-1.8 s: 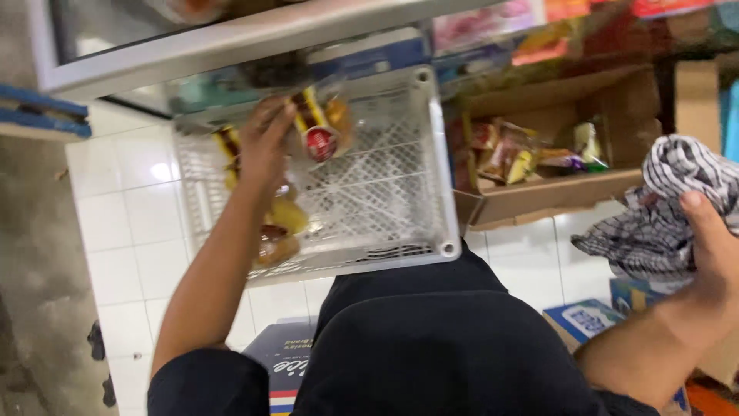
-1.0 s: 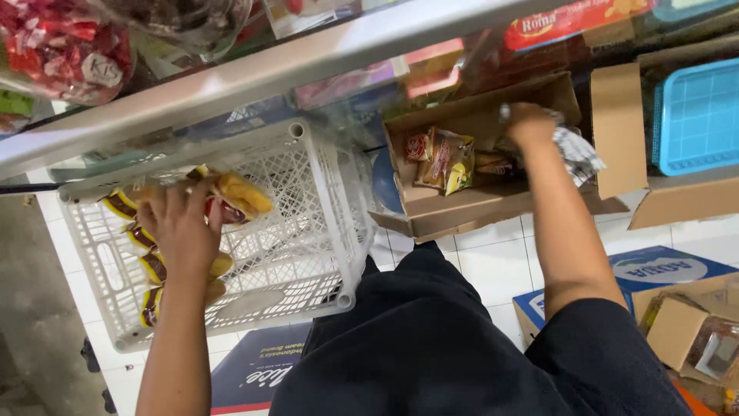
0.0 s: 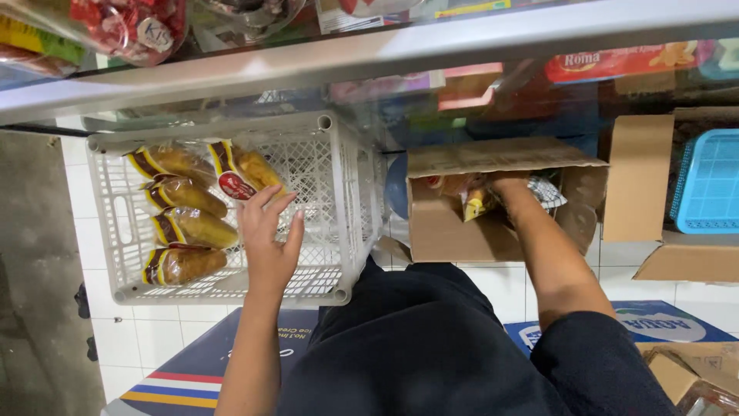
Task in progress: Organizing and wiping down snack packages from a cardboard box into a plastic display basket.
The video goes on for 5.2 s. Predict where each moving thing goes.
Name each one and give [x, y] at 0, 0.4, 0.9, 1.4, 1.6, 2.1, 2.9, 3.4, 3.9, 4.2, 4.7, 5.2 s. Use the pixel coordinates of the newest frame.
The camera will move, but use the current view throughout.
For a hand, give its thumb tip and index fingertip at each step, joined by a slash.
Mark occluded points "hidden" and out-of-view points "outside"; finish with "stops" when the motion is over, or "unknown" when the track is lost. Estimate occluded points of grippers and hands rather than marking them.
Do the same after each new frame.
black and white checkered cloth: [543, 192] [518, 160] [552, 178] [424, 286] [315, 280] [267, 294] [308, 221] [315, 213] [288, 315] [518, 233] [533, 251] [556, 270]
large bread packet with yellow edge: [464, 185] [432, 172] [468, 170] [364, 281] [352, 292] [300, 295] [189, 296] [238, 300] [152, 273] [235, 239] [229, 237] [229, 237]
open cardboard box with red side label: [502, 202] [502, 202] [502, 202] [502, 202] [502, 202] [502, 202] [502, 202] [502, 202] [502, 202] [502, 202] [476, 187] [507, 197]
left hand: [299, 214]/[291, 196] [307, 219]/[305, 204] [317, 239]/[313, 216] [346, 294]/[348, 236] [325, 261]/[319, 221] [227, 291]/[245, 262] [161, 340]/[105, 275] [192, 326]/[196, 252] [140, 294]/[105, 257] [229, 254]/[186, 233] [301, 276]/[277, 247] [432, 282]/[429, 244]
right hand: [479, 156]/[490, 144] [465, 156]/[461, 146] [513, 171]/[512, 148] [392, 285]/[391, 276] [299, 321]/[268, 294] [283, 333]/[261, 314] [313, 243]/[311, 245] [333, 216]/[306, 210] [299, 324]/[295, 282] [522, 225]/[527, 204] [486, 247]/[482, 235] [481, 255]/[477, 247]

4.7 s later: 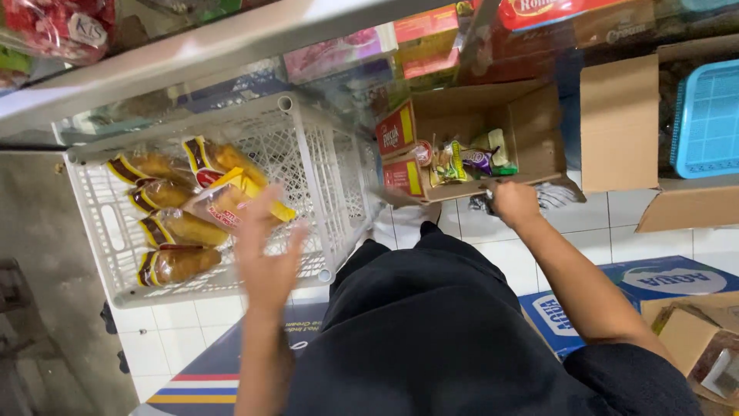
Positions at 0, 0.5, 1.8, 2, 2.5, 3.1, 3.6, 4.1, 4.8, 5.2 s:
black and white checkered cloth: [545, 198] [571, 207] [571, 173] [567, 168] [536, 209] [198, 320] outside outside outside outside
round bun packet with green edges: [499, 153] [499, 153] [514, 134] [514, 133] [514, 130] [206, 226] [148, 210] [157, 294] [66, 270] [56, 262]
open cardboard box with red side label: [479, 141] [510, 137] [507, 141] [509, 148] [357, 172] [357, 172] [357, 172] hidden hidden hidden
left hand: [307, 222]/[279, 192] [443, 232]/[436, 195] [439, 232]/[429, 202] [440, 233]/[431, 203] [452, 242]/[429, 160] [167, 301]/[164, 242] [125, 338]/[124, 286] [65, 368]/[65, 303] outside outside
right hand: [496, 201]/[491, 190] [490, 203]/[486, 196] [529, 145]/[541, 132] [532, 133]/[551, 112] [526, 178]/[548, 137] [189, 296]/[193, 274] [45, 360]/outside outside outside outside

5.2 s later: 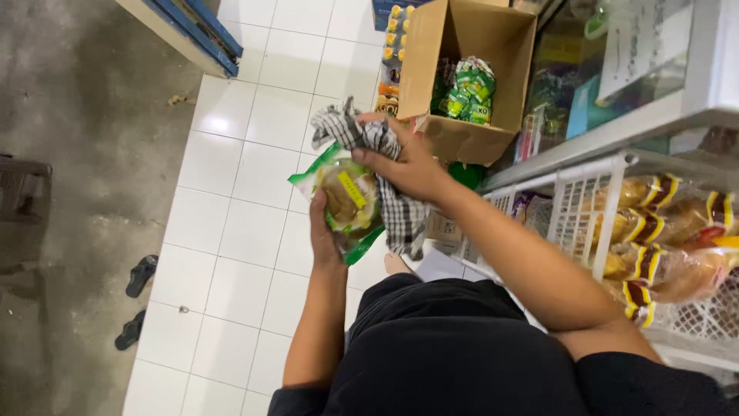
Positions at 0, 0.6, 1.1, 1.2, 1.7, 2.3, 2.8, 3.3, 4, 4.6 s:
black and white checkered cloth: [381, 168] [373, 131] [309, 137] [309, 100] outside outside outside outside [393, 13] [410, 73]
round bun packet with green edges: [344, 199] [322, 197] [300, 126] [313, 163] [317, 35] outside outside outside outside [352, 55]
left hand: [318, 192]/[341, 173] [294, 199]/[282, 178] [302, 134]/[318, 123] [304, 123]/[323, 113] [315, 12]/[337, 20] outside outside outside outside [361, 76]/[406, 86]
right hand: [358, 156]/[355, 126] [389, 117]/[371, 115] [302, 173]/[276, 140] [301, 135]/[283, 100] [322, 14]/outside outside outside outside [367, 3]/outside [380, 69]/[408, 72]

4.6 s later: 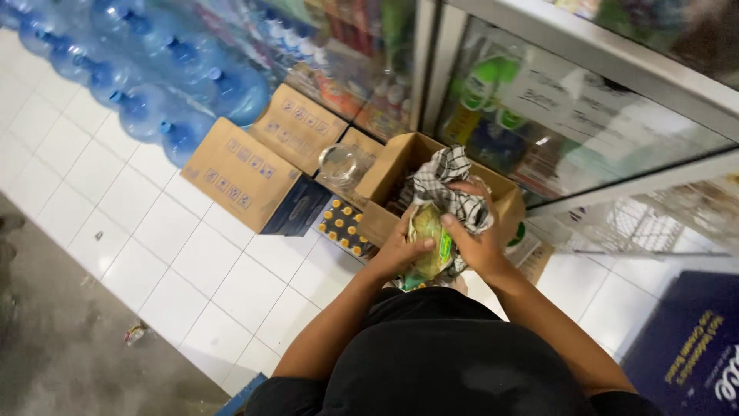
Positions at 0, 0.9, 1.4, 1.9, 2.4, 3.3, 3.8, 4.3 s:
black and white checkered cloth: [453, 191] [619, 178] [698, 196] outside outside outside outside outside
round bun packet with green edges: [427, 245] [625, 207] [627, 219] outside outside outside stops
left hand: [431, 241]/[426, 202] [622, 227]/[577, 162] [576, 218]/[569, 212] outside outside outside outside outside
right hand: [443, 219]/[451, 192] [617, 224]/[612, 185] [710, 210]/[724, 185] outside outside outside outside outside

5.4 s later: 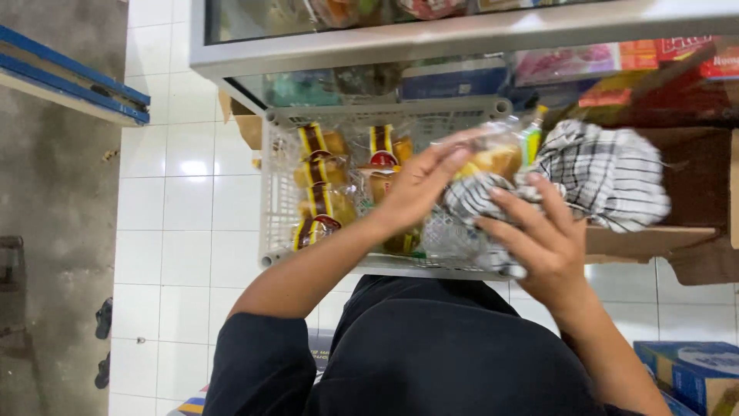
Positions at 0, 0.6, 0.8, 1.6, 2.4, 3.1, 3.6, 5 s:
black and white checkered cloth: [577, 179] [549, 227] [572, 206] outside [581, 204] [589, 186] [560, 191] [440, 215]
clear bun packet with yellow-green label: [494, 156] [500, 205] [492, 169] [430, 142] [427, 129] stops
small bun packet with round red label: [566, 172] [566, 172] [566, 172] [566, 172] [566, 172] [558, 162] [553, 165] [361, 280]
left hand: [461, 160]/[478, 141] [482, 206]/[494, 143] [472, 164]/[479, 141] [415, 139]/[412, 133] [427, 161]/[428, 141] [426, 166]/[429, 151] [440, 175]/[444, 158] [380, 222]/[406, 226]
right hand: [502, 229]/[494, 216] [510, 225]/[530, 177] [568, 208]/[591, 182] [712, 204]/[738, 210] [534, 189]/[533, 188] [545, 171]/[555, 163] [550, 171]/[562, 166] [412, 272]/[441, 198]

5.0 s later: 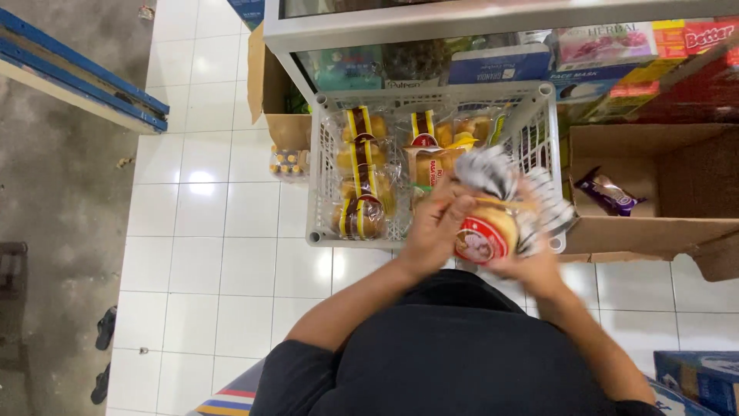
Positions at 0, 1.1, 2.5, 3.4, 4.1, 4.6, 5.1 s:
black and white checkered cloth: [520, 191] hidden outside [667, 151] [593, 200] [692, 225] outside
small bun packet with round red label: [485, 231] [507, 147] [468, 153] [468, 153] [468, 153] [468, 153] hidden
purple bread packet: [607, 192] [607, 192] [712, 181] [589, 207] [527, 201] [507, 173] [481, 174]
left hand: [458, 197]/[479, 203] [485, 151]/[470, 141] [599, 167]/[593, 136] [545, 237]/[555, 185] [503, 206]/[491, 176] [499, 169]/[481, 145] [468, 176]/[459, 152]

